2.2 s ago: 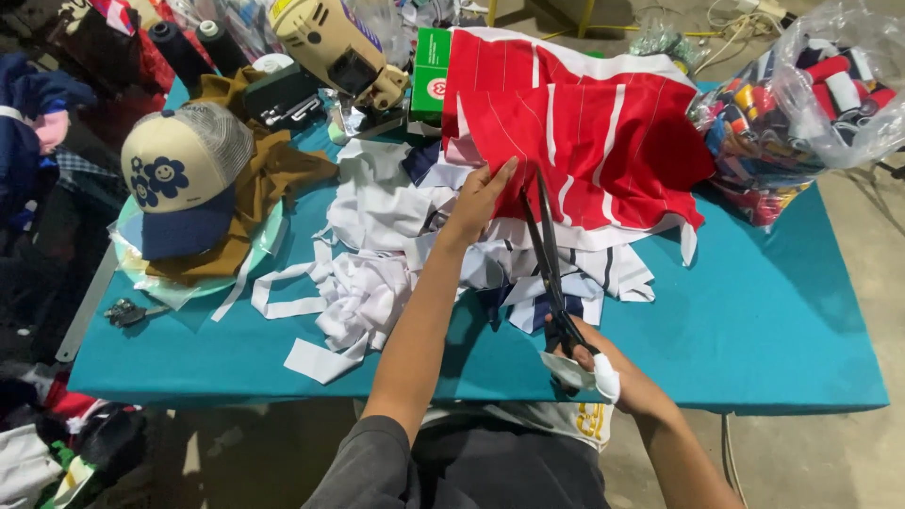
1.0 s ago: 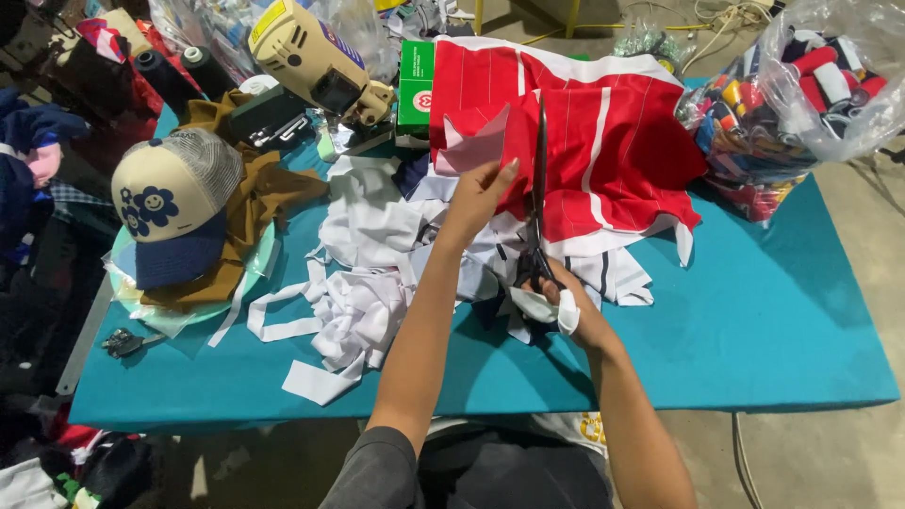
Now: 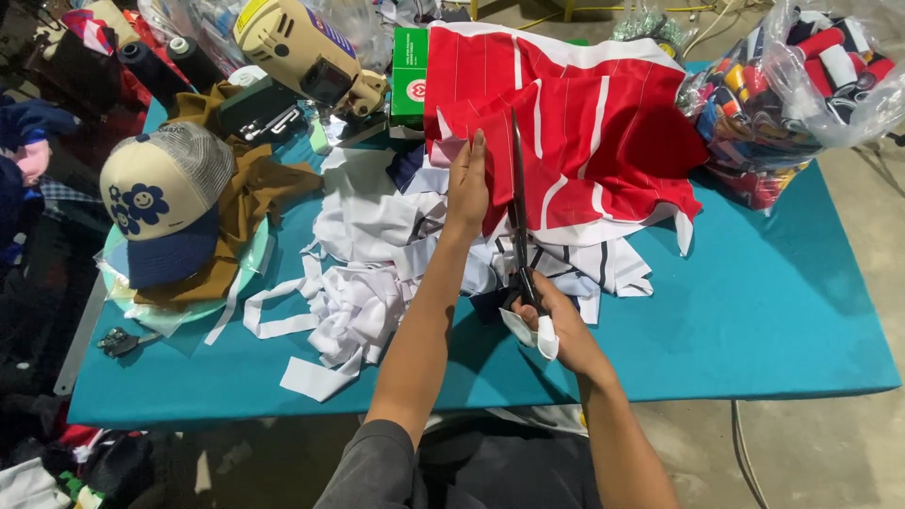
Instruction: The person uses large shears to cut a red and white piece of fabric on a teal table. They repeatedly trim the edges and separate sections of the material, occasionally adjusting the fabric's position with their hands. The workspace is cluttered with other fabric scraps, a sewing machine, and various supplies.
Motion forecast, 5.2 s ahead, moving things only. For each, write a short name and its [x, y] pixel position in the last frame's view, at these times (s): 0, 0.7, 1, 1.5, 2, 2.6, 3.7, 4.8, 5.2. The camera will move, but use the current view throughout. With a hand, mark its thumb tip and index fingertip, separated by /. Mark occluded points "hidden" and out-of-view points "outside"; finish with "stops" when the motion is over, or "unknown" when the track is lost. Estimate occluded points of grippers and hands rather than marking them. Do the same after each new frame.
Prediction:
large black shears: [520, 240] [523, 243] [523, 243] [521, 242] [520, 240] [519, 241] [526, 234] [530, 195] [532, 195]
right hand: [514, 298]/[505, 293] [516, 299]/[508, 280] [518, 299]/[509, 277] [512, 300]/[510, 277] [512, 300]/[507, 275] [509, 301]/[509, 275] [510, 298]/[510, 272] [518, 254]/[509, 252] [522, 256]/[512, 253]

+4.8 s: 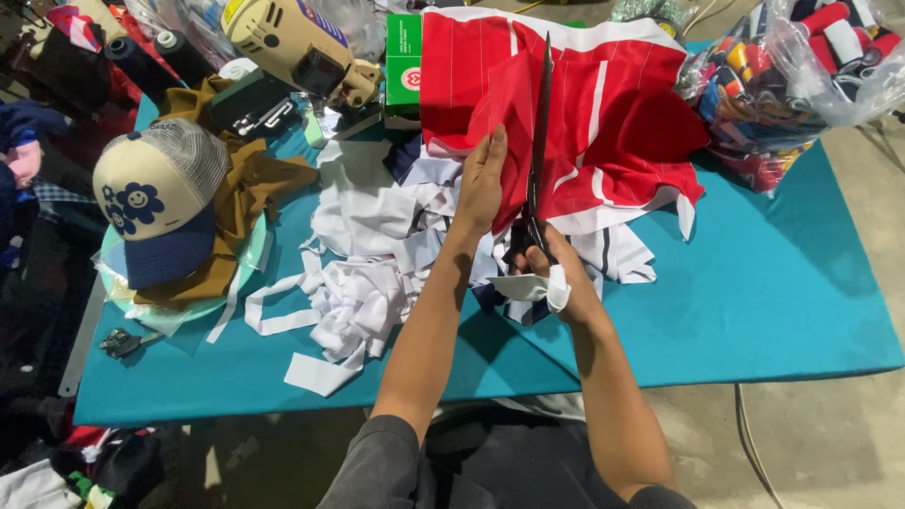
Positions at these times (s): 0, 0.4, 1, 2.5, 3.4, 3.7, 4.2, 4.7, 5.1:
large black shears: [534, 184] [536, 184] [536, 191] [532, 192] [531, 195] [545, 256] [560, 300] [559, 285] [559, 285]
red fabric piece with white stripes: [583, 144] [583, 145] [581, 146] [581, 147] [581, 147] [580, 154] [577, 156] [575, 161] [568, 149]
left hand: [490, 130]/[516, 139] [489, 132]/[514, 136] [496, 135]/[521, 138] [490, 132]/[516, 136] [489, 132]/[516, 147] [475, 127]/[484, 107] [452, 116]/[461, 106] [498, 211]/[469, 171] [465, 177]/[459, 170]
right hand: [523, 245]/[514, 243] [528, 247]/[517, 244] [525, 256]/[516, 244] [519, 251]/[515, 242] [512, 244]/[510, 255] [550, 304]/[532, 320] [588, 358]/[591, 291] [630, 240]/[636, 229] [651, 209]/[646, 200]

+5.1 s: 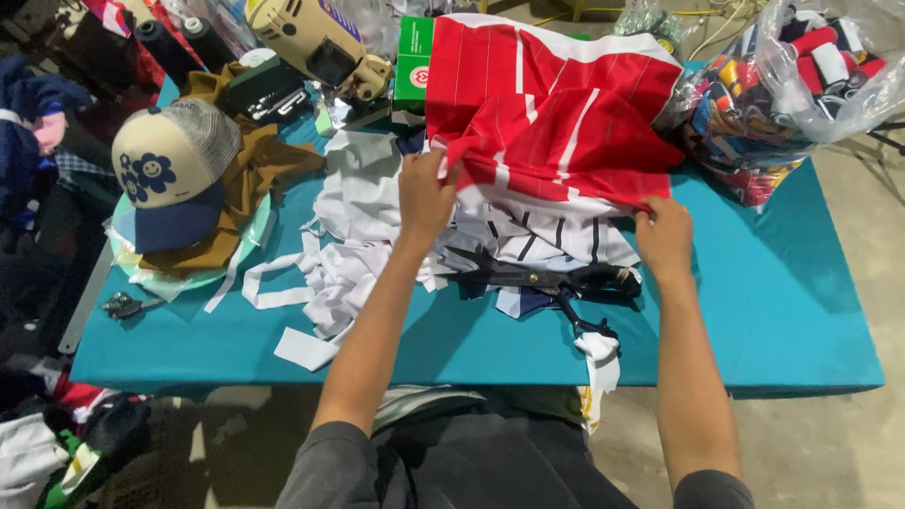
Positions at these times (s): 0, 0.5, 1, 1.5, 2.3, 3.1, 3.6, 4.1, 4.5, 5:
red fabric piece with white stripes: [559, 148] [551, 193] [585, 78] [582, 109] [578, 122] [563, 137] [571, 146] [567, 165] [557, 167] [553, 173]
left hand: [458, 168]/[453, 162] [464, 188]/[463, 189] [489, 118]/[457, 90] [487, 161]/[481, 153] [492, 177]/[483, 161] [477, 162]/[487, 173] [470, 166]/[472, 152] [485, 140]/[477, 143] [462, 133]/[460, 138] [458, 131]/[454, 136]
right hand: [638, 213]/[634, 204] [648, 204]/[635, 208] [702, 116]/[682, 96] [579, 206]/[586, 178] [562, 217]/[578, 200] [584, 194]/[601, 187] [626, 187]/[615, 183] [588, 192]/[599, 189] [580, 223]/[600, 196] [649, 215]/[636, 211]

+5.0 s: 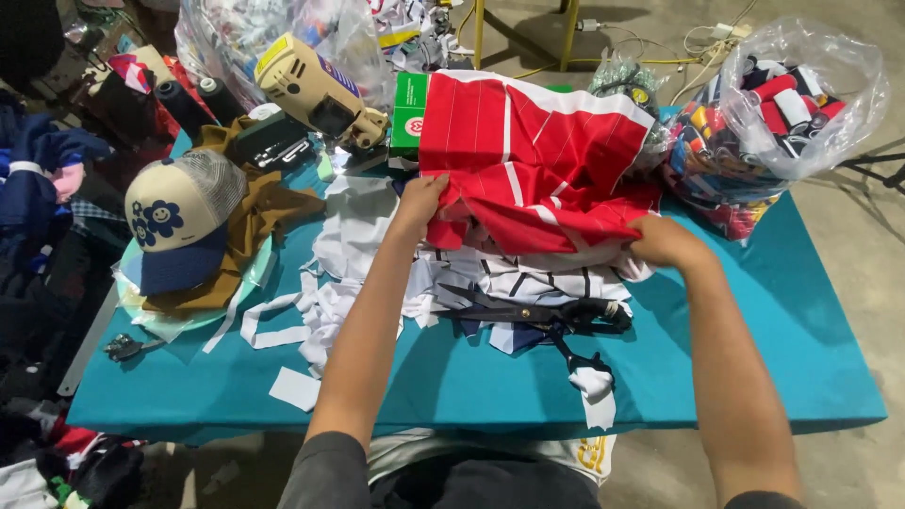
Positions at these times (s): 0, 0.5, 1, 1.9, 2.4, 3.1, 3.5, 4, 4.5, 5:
large black shears: [537, 315] [537, 315] [537, 315] [537, 315] [537, 315] [529, 314] [536, 311] [548, 325] [590, 285] [580, 219]
red fabric piece with white stripes: [540, 212] [557, 136] [553, 166] [550, 175] [540, 185] [534, 185] [527, 185] [532, 181] [536, 184] [543, 200]
left hand: [449, 174]/[446, 178] [460, 147]/[458, 148] [468, 166]/[456, 145] [466, 193]/[464, 197] [437, 200]/[441, 207] [437, 201]/[442, 215] [436, 200]/[441, 211] [437, 199]/[442, 209] [466, 188]/[459, 200] [551, 290]/[542, 261]
right hand: [635, 252]/[623, 247] [652, 180]/[634, 160] [576, 294]/[571, 265] [588, 359]/[582, 319] [608, 358]/[583, 320] [601, 354]/[579, 322] [613, 337]/[579, 314] [578, 338]/[576, 347] [590, 352]/[590, 350] [564, 255]/[559, 274]

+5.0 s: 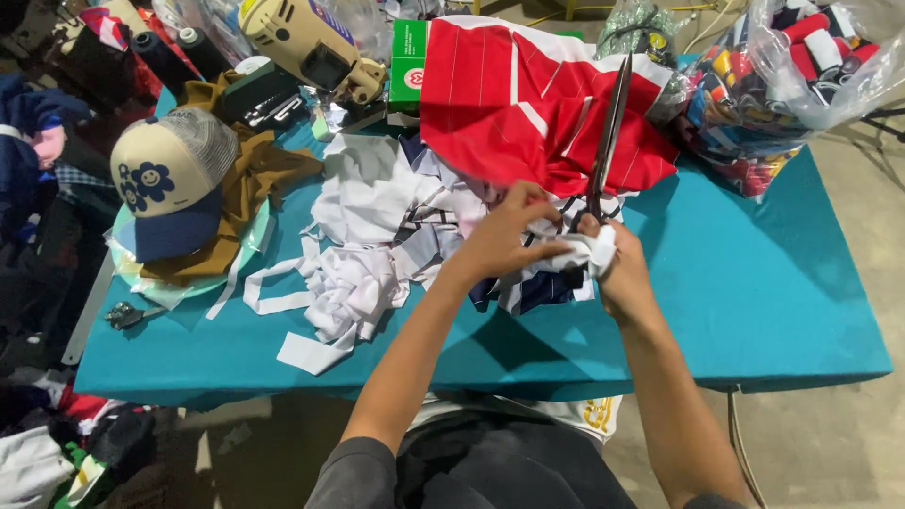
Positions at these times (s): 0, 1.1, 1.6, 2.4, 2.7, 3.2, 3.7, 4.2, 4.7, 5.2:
large black shears: [600, 177] [581, 172] [585, 199] [559, 287] [546, 287] [531, 266] [530, 252] [527, 247] stops
red fabric piece with white stripes: [566, 147] [566, 147] [556, 184] [571, 171] stops
left hand: [570, 251]/[560, 222] [570, 262]/[570, 248] [471, 236]/[458, 252] [497, 139]/[482, 167] [508, 136]/[506, 153] [516, 171]/[494, 148] [504, 153]/[514, 178] [477, 157]/[494, 181] stops
right hand: [583, 214]/[576, 235] [560, 232]/[556, 215] [583, 237]/[577, 249] [602, 360]/[557, 355] [590, 369]/[544, 354] [545, 341]/[524, 332] [536, 322]/[519, 318] [529, 317]/[517, 312] stops

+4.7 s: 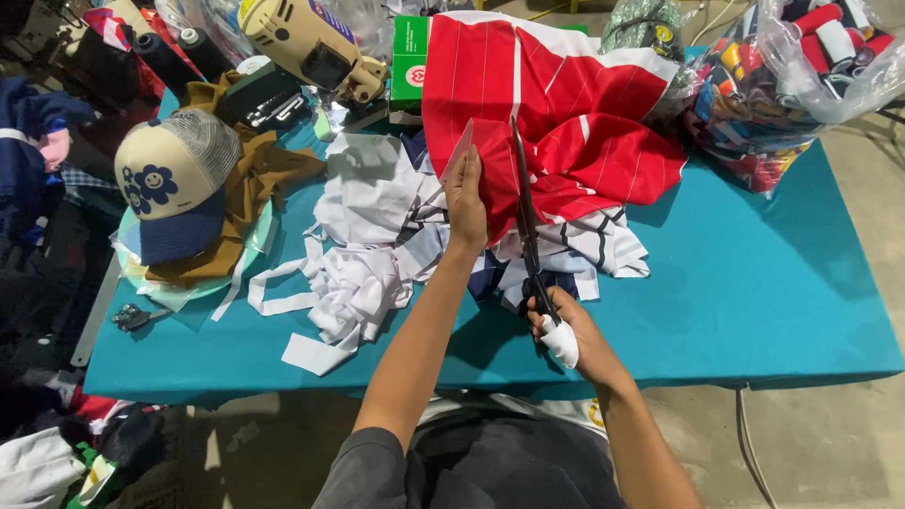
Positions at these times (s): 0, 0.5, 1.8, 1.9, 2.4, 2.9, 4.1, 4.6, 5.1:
large black shears: [529, 240] [527, 243] [525, 245] [526, 244] [524, 244] [560, 299] [531, 302] [524, 271] [529, 261]
left hand: [472, 156]/[491, 177] [472, 156]/[490, 177] [470, 155]/[492, 172] [470, 156]/[494, 172] [470, 157]/[491, 176] [464, 162]/[493, 171] [495, 157]/[496, 175] [505, 163]/[513, 194] [497, 173]/[524, 173]
right hand: [532, 315]/[522, 310] [529, 319]/[524, 310] [525, 320]/[519, 315] [524, 319]/[520, 315] [526, 317]/[523, 317] [590, 371]/[563, 366] [559, 382]/[535, 368] [531, 344]/[518, 335] [526, 336]/[516, 325]

